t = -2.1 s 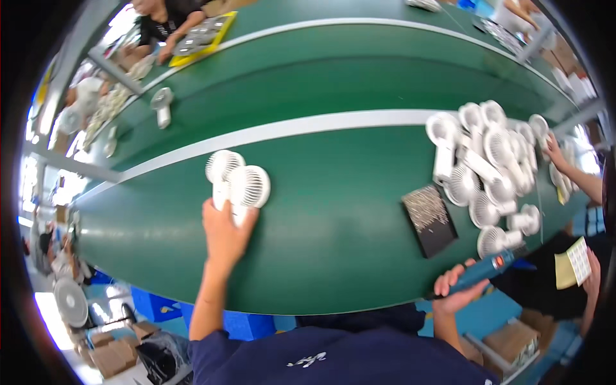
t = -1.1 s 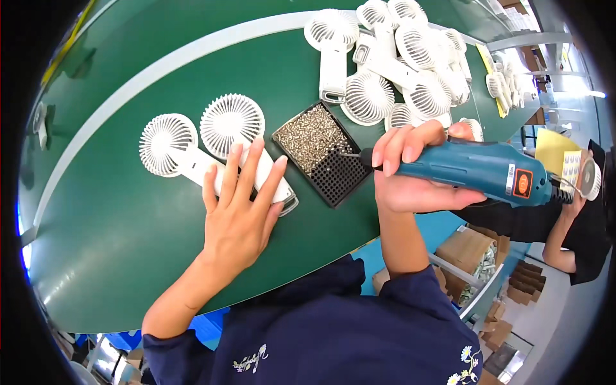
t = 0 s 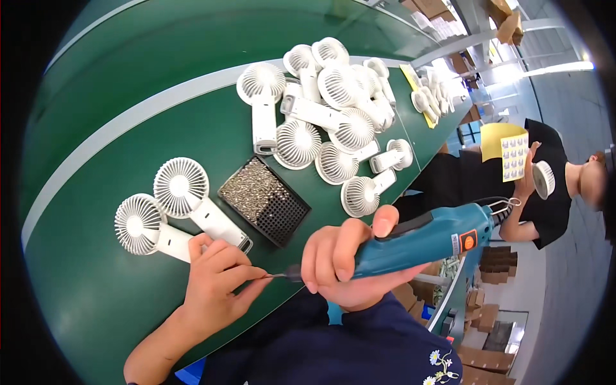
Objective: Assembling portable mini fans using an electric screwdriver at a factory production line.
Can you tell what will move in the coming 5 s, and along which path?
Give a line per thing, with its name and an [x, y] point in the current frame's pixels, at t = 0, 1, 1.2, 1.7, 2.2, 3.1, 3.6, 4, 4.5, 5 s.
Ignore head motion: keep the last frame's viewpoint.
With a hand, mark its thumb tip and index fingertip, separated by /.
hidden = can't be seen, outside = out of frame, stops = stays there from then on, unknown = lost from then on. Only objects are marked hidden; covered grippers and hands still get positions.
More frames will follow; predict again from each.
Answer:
teal electric screwdriver: [409, 244] [373, 263] [360, 250] [347, 242] [392, 212] [387, 219] [404, 245] [401, 269] [356, 263] [345, 259]
left hand: [261, 282]/[258, 279] [226, 262]/[229, 219] [226, 257]/[225, 228] [227, 258]/[229, 224] [230, 254]/[228, 225] [248, 260]/[245, 234] [265, 275]/[259, 272] [274, 290]/[270, 284] [236, 259]/[231, 214] [239, 255]/[234, 208]
right hand: [435, 259]/[380, 228] [420, 290]/[367, 229] [403, 280]/[343, 207] [388, 269]/[316, 203] [429, 243]/[392, 172] [433, 244]/[390, 180] [438, 258]/[389, 218] [437, 278]/[367, 256] [394, 292]/[329, 225] [380, 293]/[314, 220]

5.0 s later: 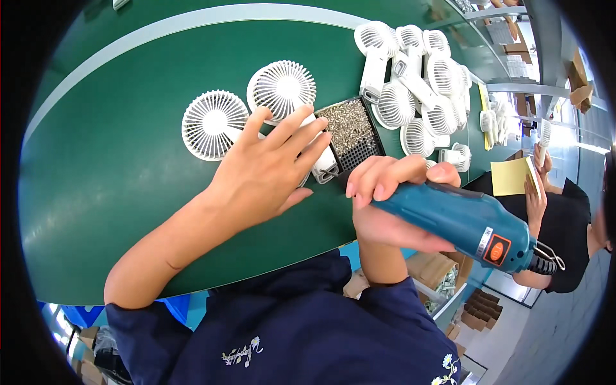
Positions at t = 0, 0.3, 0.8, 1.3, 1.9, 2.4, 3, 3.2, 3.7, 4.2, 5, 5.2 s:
teal electric screwdriver: [448, 217] [432, 227] [486, 191] [473, 166] [487, 216] [461, 235] [446, 205] [438, 195] [463, 215] [467, 178] [485, 206] [478, 184]
left hand: [301, 190]/[322, 140] [299, 194]/[318, 144] [294, 201]/[319, 136] [304, 210]/[328, 148] [336, 201]/[353, 189] [320, 243]/[318, 232] [275, 194]/[283, 161] [273, 193]/[282, 160] [273, 192]/[282, 159] [284, 200]/[289, 165] [344, 194]/[346, 186] [349, 176]/[349, 171]
right hand: [457, 262]/[439, 169] [429, 262]/[404, 178] [496, 222]/[490, 161] [485, 196]/[467, 132] [513, 244]/[503, 181] [487, 255]/[467, 203] [465, 254]/[441, 155] [458, 240]/[433, 146] [479, 255]/[477, 171] [476, 211]/[464, 140] [508, 239]/[501, 174] [495, 217]/[483, 154]

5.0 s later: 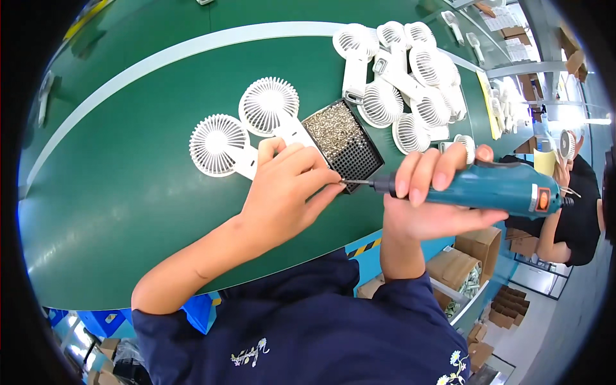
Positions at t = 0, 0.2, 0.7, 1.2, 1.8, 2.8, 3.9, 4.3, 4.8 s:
teal electric screwdriver: [476, 188] [471, 167] [467, 170] [461, 171] [472, 220] [451, 222] [392, 230] [422, 203] [401, 217]
white mini fan: [151, 5] [151, 5] [151, 5] [151, 5] [151, 5] [151, 5] [151, 5] [151, 5] outside
left hand: [334, 191]/[333, 183] [342, 174]/[340, 169] [354, 174]/[345, 171] [351, 180]/[338, 175] [324, 215]/[307, 206] [317, 242]/[308, 229] [267, 193]/[273, 179] [268, 56]/[298, 21] outside
right hand: [510, 222]/[488, 148] [496, 200]/[471, 133] [494, 198]/[469, 140] [489, 201]/[467, 139] [508, 249]/[487, 181] [493, 239]/[441, 196] [407, 260]/[360, 188] [441, 216]/[406, 195] [420, 218]/[387, 199]

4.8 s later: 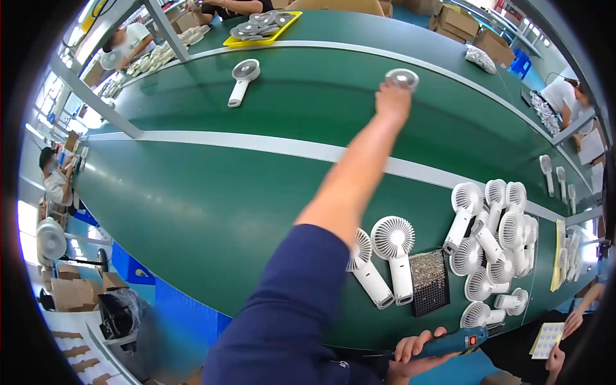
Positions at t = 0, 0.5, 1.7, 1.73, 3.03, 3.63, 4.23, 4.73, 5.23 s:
teal electric screwdriver: [443, 345] [432, 343] [428, 326] [426, 326] [416, 328] [424, 333] [435, 333] [435, 332] [490, 369]
white mini fan: [366, 269] [366, 269] [367, 278] [368, 279] [530, 246] hidden hidden hidden hidden
white mini fan: [398, 258] [398, 258] [396, 261] [396, 263] [541, 242] hidden hidden hidden hidden
white mini fan: [398, 89] [272, 79] [258, 211] [258, 211] [258, 211] [258, 211] [302, 199] [383, 231] [380, 249]
white mini fan: [242, 81] [253, 77] [256, 194] [256, 194] [256, 194] [256, 194] [289, 197] [339, 233] [342, 257]
left hand: [403, 96]/[401, 91] [276, 93]/[255, 86] [354, 286]/[369, 266] [352, 285]/[366, 263] [525, 251]/[534, 241] [271, 164]/[263, 139] [301, 217]/[303, 213] [319, 289]/[332, 279] [367, 259]/[391, 231]
right hand: [456, 350]/[440, 329] [443, 351]/[424, 331] [435, 341]/[411, 320] [434, 339]/[410, 318] [414, 346]/[399, 320] [437, 341]/[410, 321] [446, 339]/[426, 318] [446, 340]/[424, 319] outside/[499, 346]

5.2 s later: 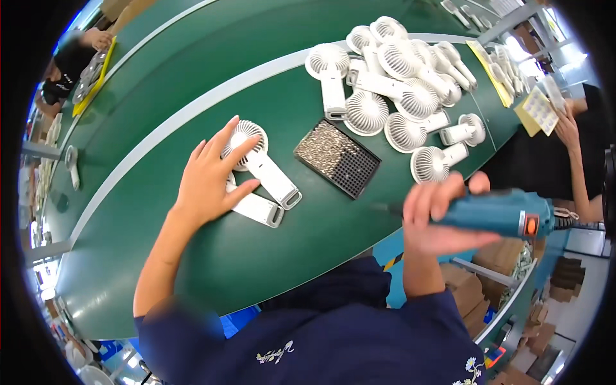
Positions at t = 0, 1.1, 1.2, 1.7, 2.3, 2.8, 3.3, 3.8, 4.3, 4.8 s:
teal electric screwdriver: [481, 213] [427, 174] [424, 169] [394, 162] [450, 169] [440, 171] [433, 190] [421, 185] [425, 184] [406, 199]
white mini fan: [260, 164] [269, 158] stops
left hand: [256, 182]/[257, 141] [323, 212]/[322, 198] [318, 211]/[319, 185] [301, 210]/[299, 168] [300, 209]/[298, 168] [299, 208]/[296, 169] [326, 226]/[320, 215] [328, 229]/[319, 221] [327, 231]/[317, 223] [301, 217]/[304, 163]
right hand: [499, 237]/[470, 179] [477, 196]/[428, 131] [475, 194]/[420, 123] [439, 207]/[371, 121] [491, 206]/[452, 126] [477, 206]/[438, 128] [489, 199]/[436, 134] [475, 198]/[418, 137] [476, 196]/[419, 135] [457, 233]/[400, 146]

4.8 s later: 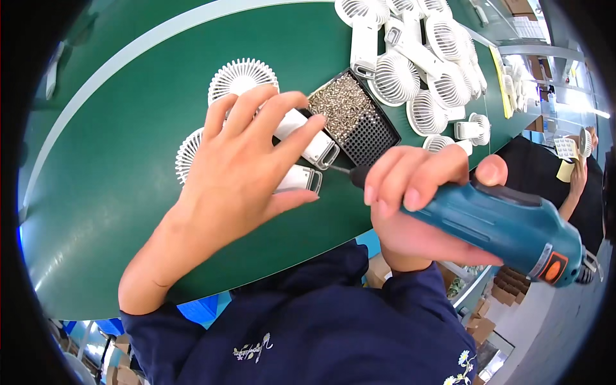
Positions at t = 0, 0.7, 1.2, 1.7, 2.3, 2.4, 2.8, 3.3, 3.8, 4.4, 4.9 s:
teal electric screwdriver: [476, 221] [468, 210] [488, 133] [489, 133] [512, 170] [510, 180] [492, 213] [472, 234] [452, 220] [502, 182] [489, 135]
left hand: [300, 196]/[324, 126] [296, 189]/[306, 133] [292, 193]/[303, 131] [293, 194]/[304, 130] [300, 192]/[321, 146] [312, 196]/[331, 154] [327, 212]/[325, 203] [293, 197]/[302, 165] [279, 193]/[278, 172] stops
right hand: [508, 267]/[502, 166] [499, 260]/[497, 162] [514, 180]/[491, 97] [514, 174]/[489, 96] [542, 225]/[530, 134] [545, 229]/[531, 144] [533, 251]/[514, 164] [493, 284]/[485, 191] [477, 266]/[440, 168] [522, 234]/[526, 143] [512, 176]/[485, 96]

